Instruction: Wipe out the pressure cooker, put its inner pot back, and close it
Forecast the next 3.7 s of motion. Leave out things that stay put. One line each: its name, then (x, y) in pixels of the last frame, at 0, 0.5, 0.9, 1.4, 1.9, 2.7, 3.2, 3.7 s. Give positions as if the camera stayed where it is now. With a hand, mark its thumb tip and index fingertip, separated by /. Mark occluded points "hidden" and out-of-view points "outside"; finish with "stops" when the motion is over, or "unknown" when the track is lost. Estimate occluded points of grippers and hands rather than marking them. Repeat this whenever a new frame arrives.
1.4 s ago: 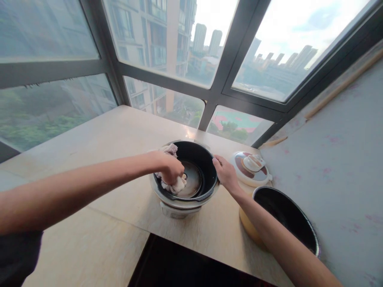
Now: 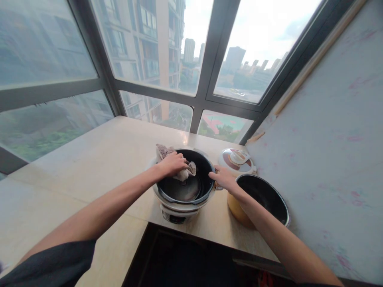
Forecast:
beige patterned cloth: (180, 166) (185, 166) (184, 185) (205, 172) (199, 187) (180, 157) (192, 157) (205, 169)
left hand: (179, 169)/(183, 171) (185, 168)/(188, 164) (178, 192)/(181, 191) (211, 173)/(211, 168) (191, 198)/(192, 196) (175, 160)/(178, 155) (193, 154)/(192, 150) (209, 168)/(210, 167)
right hand: (211, 174)/(211, 175) (210, 170)/(211, 173) (210, 169)/(213, 174) (216, 166)/(211, 172) stops

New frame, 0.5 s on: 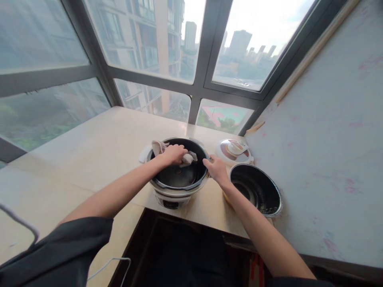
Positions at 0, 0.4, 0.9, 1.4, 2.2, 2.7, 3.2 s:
beige patterned cloth: (180, 155) (177, 174) (198, 161) (190, 175) (173, 147) (186, 146) (199, 158)
left hand: (179, 158)/(183, 154) (170, 181)/(174, 180) (204, 162)/(204, 157) (182, 186)/(183, 184) (168, 149)/(172, 145) (187, 144)/(186, 140) (202, 157)/(204, 156)

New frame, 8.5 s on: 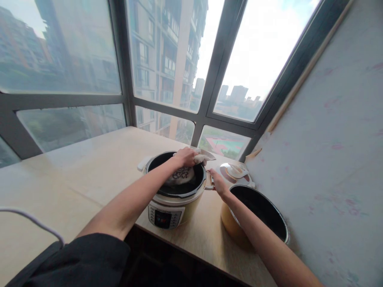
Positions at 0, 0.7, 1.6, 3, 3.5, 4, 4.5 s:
beige patterned cloth: (189, 167) (165, 167) (170, 180) (193, 176) (182, 168) (167, 180) (192, 178)
left hand: (194, 162)/(195, 161) (163, 163)/(161, 156) (169, 189)/(168, 181) (196, 176)/(197, 172) (183, 165)/(190, 159) (160, 176)/(169, 181) (194, 183)/(195, 179)
right hand: (208, 167)/(204, 174) (211, 171)/(208, 177) (208, 169)/(208, 169) (193, 163)/(188, 155) (191, 153)/(189, 158) (190, 155)/(189, 157) (192, 153)/(189, 157)

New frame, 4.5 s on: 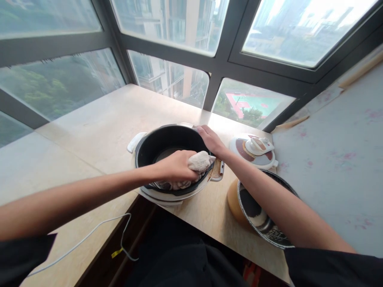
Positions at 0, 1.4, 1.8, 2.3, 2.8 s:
beige patterned cloth: (193, 167) (182, 167) (182, 164) (184, 164) (109, 170)
left hand: (195, 176)/(197, 169) (195, 165)/(198, 165) (185, 155)/(187, 153) (186, 156)/(190, 148) (86, 181)/(61, 180)

